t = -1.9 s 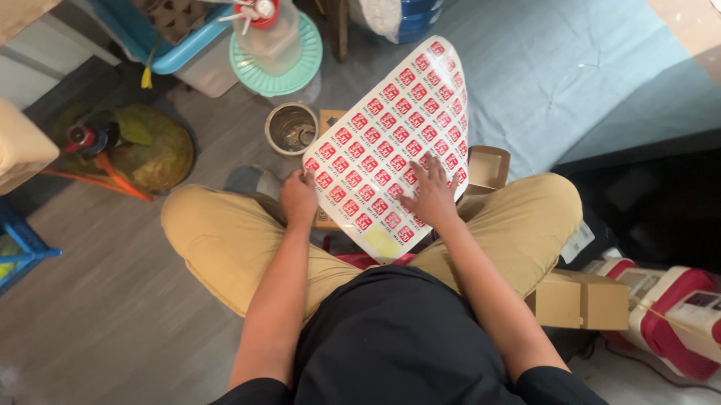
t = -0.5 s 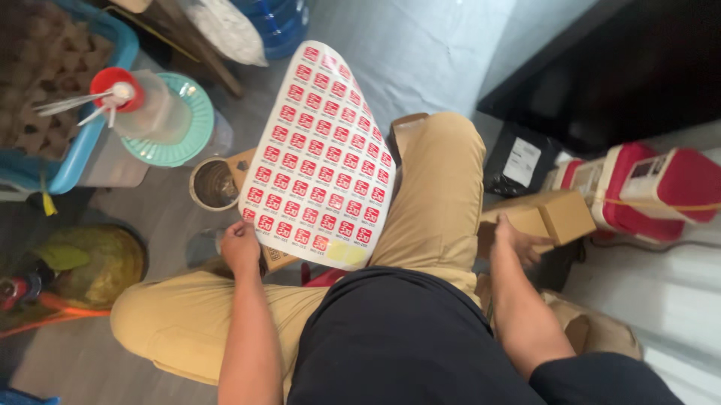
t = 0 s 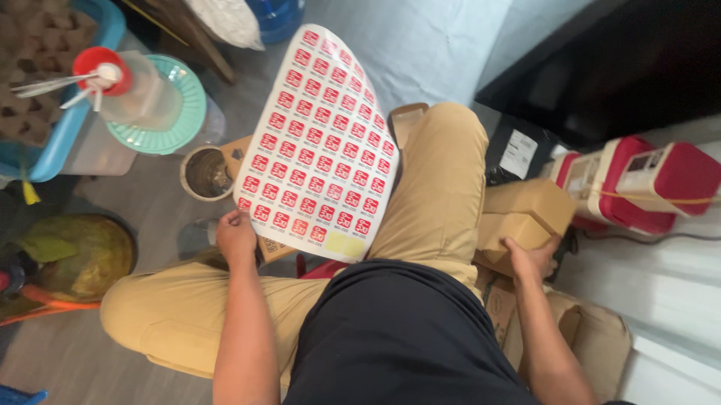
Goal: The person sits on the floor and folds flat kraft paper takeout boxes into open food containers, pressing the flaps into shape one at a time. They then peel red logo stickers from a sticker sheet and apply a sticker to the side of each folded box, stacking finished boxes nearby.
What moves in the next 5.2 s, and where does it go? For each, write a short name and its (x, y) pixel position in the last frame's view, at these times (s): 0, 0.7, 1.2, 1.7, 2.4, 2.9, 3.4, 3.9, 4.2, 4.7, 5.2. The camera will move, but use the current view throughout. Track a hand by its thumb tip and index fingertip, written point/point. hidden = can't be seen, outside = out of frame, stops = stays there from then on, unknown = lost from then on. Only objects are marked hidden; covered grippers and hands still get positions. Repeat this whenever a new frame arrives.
sheet of red logo stickers: (319, 152) (316, 157) (292, 157) (298, 163) (297, 161) (291, 164) (292, 162) (287, 164) (295, 161) (281, 166) (210, 197)
stack of kraft takeout boxes: (525, 222) (460, 143) (301, 183) (307, 183) (308, 181) (308, 181) (308, 181) (310, 180) (308, 187) (316, 165) (337, 121)
red logo sticker: (244, 204) (244, 204) (244, 204) (244, 204) (244, 204) (244, 204) (244, 200) (240, 204) (246, 199) (246, 197) (304, 185)
left hand: (246, 202)/(239, 207) (245, 198)/(242, 201) (243, 201)/(236, 203) (246, 202)/(239, 207) (236, 197)/(236, 195) (241, 200)/(236, 202) (243, 199)/(234, 204) (241, 206)/(236, 205) (256, 205)/(251, 208) (243, 200)/(245, 198) (288, 196)/(298, 197)
right hand: (502, 239)/(565, 228) (460, 220)/(516, 141) (335, 228)/(333, 158) (351, 190)/(357, 166) (351, 188)/(354, 164) (352, 187)/(356, 162) (352, 189)/(355, 163) (354, 194)/(355, 160) (359, 182)/(341, 183) (359, 195)/(352, 173) (369, 186)/(367, 153)

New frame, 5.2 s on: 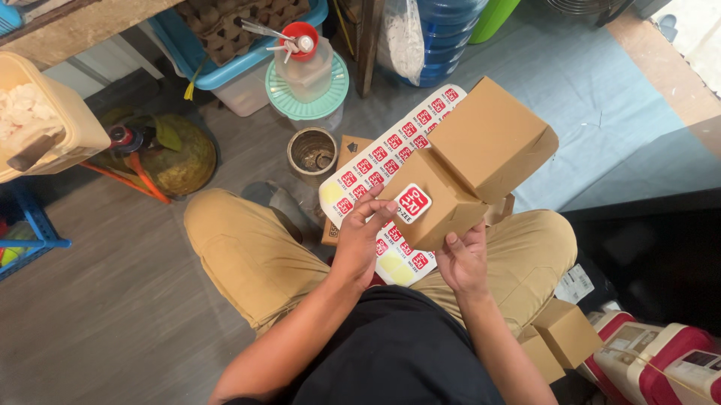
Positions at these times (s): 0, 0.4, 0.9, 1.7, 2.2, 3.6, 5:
sheet of red logo stickers: (389, 163) (389, 163) (389, 163) (389, 163) (389, 163) (389, 163) (389, 181)
stack of kraft takeout boxes: (464, 171) (462, 172) (460, 175) (436, 196) (438, 202) (530, 213) (507, 205)
kraft clamshell box: hidden hidden hidden (422, 188) (425, 196) (407, 199) (404, 198)
red logo sticker: (412, 202) (411, 206) (407, 211) (390, 216) hidden hidden hidden
left hand: (391, 204)/(396, 210) (392, 207)/(398, 213) (395, 215)/(364, 196) (406, 240)/(389, 198) (396, 234)/(396, 209) (370, 219)/(394, 241) (339, 210)/(331, 211)
right hand: (452, 235)/(465, 210) (450, 237)/(464, 212) (449, 242)/(461, 220) (437, 233)/(437, 226) (430, 236)/(420, 218) (533, 255)/(535, 230) (496, 246)/(502, 227)

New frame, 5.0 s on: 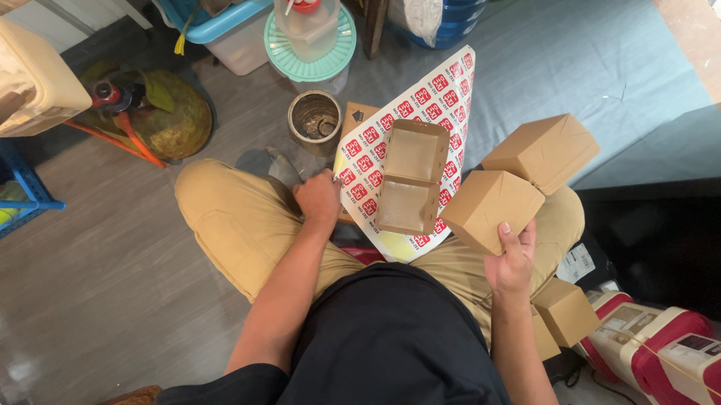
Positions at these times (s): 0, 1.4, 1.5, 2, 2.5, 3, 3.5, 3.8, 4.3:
stack of kraft takeout boxes: (520, 183) (522, 192) (528, 191) (549, 182) (546, 184) (550, 186) (509, 189) (504, 190) (516, 210)
kraft clamshell box: hidden hidden hidden hidden hidden hidden (493, 180) (488, 182) (474, 188)
red logo sticker: (344, 178) (346, 179) (357, 169) (470, 206) (473, 213) (477, 208) (440, 203) (437, 203) (430, 201)
left hand: (342, 181)/(333, 181) (349, 175)/(346, 174) (351, 170)/(351, 168) (444, 207)/(452, 209) (458, 219)/(425, 195) (484, 273)/(471, 183) (457, 240)/(445, 175) (457, 239)/(441, 176) (439, 227)/(437, 183)
right hand: (506, 226)/(514, 206) (529, 243)/(537, 208) (530, 248)/(541, 210) (509, 259)/(538, 221) (506, 265)/(531, 223) (532, 256)/(530, 214) (491, 237)/(482, 215) (488, 235)/(480, 217) (507, 249)/(501, 239)

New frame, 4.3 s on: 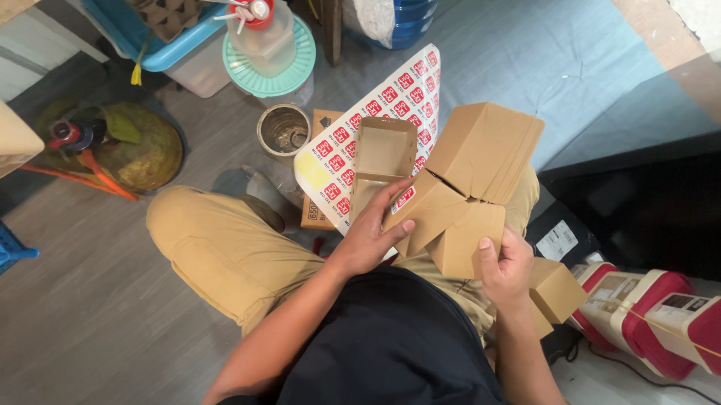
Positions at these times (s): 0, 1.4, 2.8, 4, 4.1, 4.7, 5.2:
sheet of red logo stickers: (370, 146) (370, 146) (384, 155) (380, 167) stops
stack of kraft takeout boxes: (487, 197) (538, 199) (536, 192) (532, 181) (531, 180) (524, 174) (492, 180)
kraft clamshell box: (445, 180) (370, 175) (378, 170) stops
left hand: (413, 223)/(407, 180) (339, 222)/(354, 229) (339, 195)/(309, 180) (313, 173)/(291, 161) (309, 173)/(287, 163) (317, 182)/(299, 174) (318, 176)/(299, 168)
right hand: (483, 236)/(476, 226) (544, 240)/(532, 227) (547, 233)/(540, 216) (543, 221)/(535, 208) (541, 218)/(532, 205) (537, 214)/(528, 199) (505, 219)/(498, 206)

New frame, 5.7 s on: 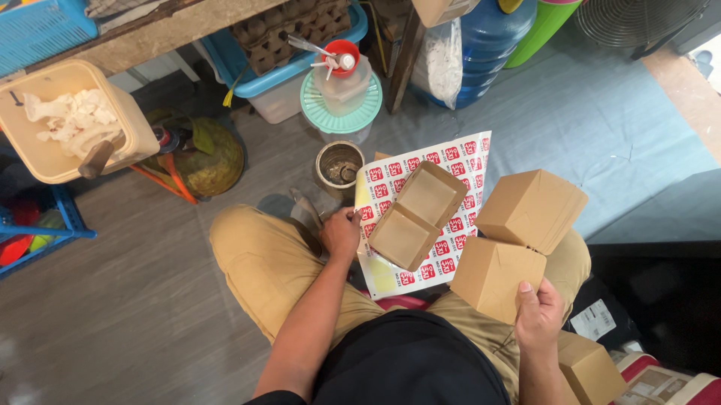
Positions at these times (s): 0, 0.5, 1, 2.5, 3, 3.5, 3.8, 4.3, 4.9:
stack of kraft takeout boxes: (516, 244) (516, 241) (517, 248) (550, 255) (536, 254) (532, 260) (572, 259) (607, 272) (588, 265)
kraft clamshell box: hidden hidden hidden hidden (539, 254) (518, 246) (466, 198) (436, 222) (436, 218)
red logo sticker: (365, 214) (365, 214) (372, 222) (480, 271) (464, 262) (450, 250) hidden hidden hidden
left hand: (361, 211)/(355, 210) (359, 213)/(355, 213) (366, 218)/(363, 217) (479, 293)/(481, 245) (487, 307)/(469, 234) (460, 283)/(456, 227) (400, 220)/(415, 203) (378, 221)/(421, 243) (393, 249)/(373, 238)
right hand: (527, 285)/(519, 270) (525, 283)/(516, 268) (539, 293)/(529, 273) (531, 318)/(522, 295) (506, 304)/(503, 285) (526, 303)/(517, 286) (581, 311)/(574, 291) (610, 318)/(600, 297) (590, 313)/(583, 293)

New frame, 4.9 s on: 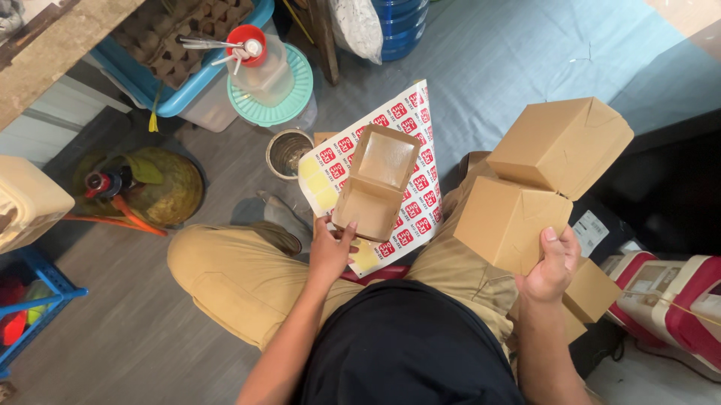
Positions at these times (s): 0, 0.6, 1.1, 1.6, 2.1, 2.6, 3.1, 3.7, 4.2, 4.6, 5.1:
sheet of red logo stickers: (374, 182) (374, 182) (374, 182) (375, 187) (368, 185) (373, 181) (370, 181) (368, 183) (356, 181) stops
stack of kraft takeout boxes: (539, 186) (530, 187) (517, 187) (521, 185) (520, 185) (512, 185) (501, 183) (495, 180) (500, 179) (505, 178) (520, 175)
kraft clamshell box: (376, 183) (381, 179) (377, 177) (365, 173) stops
red logo sticker: hidden hidden hidden hidden hidden (328, 213) (321, 198) (314, 190) (412, 215) (420, 216) (447, 227)
left hand: (355, 223)/(336, 218) (346, 214)/(336, 215) (391, 238)/(385, 199) (323, 190)/(307, 180) (297, 190)/(275, 180) (321, 198)/(307, 190) (317, 199)/(311, 196) (309, 191)/(309, 187) (390, 218)/(396, 219) (402, 220)/(410, 220) (419, 225)/(378, 200)
right hand: (549, 233)/(539, 215) (543, 233)/(530, 223) (534, 226)/(524, 207) (538, 225)/(527, 206) (539, 226)/(527, 206) (527, 225)/(515, 206) (518, 221)/(507, 206) (511, 223)/(501, 205) (485, 253)/(480, 229) (484, 256)/(480, 232) (522, 256)/(513, 218)

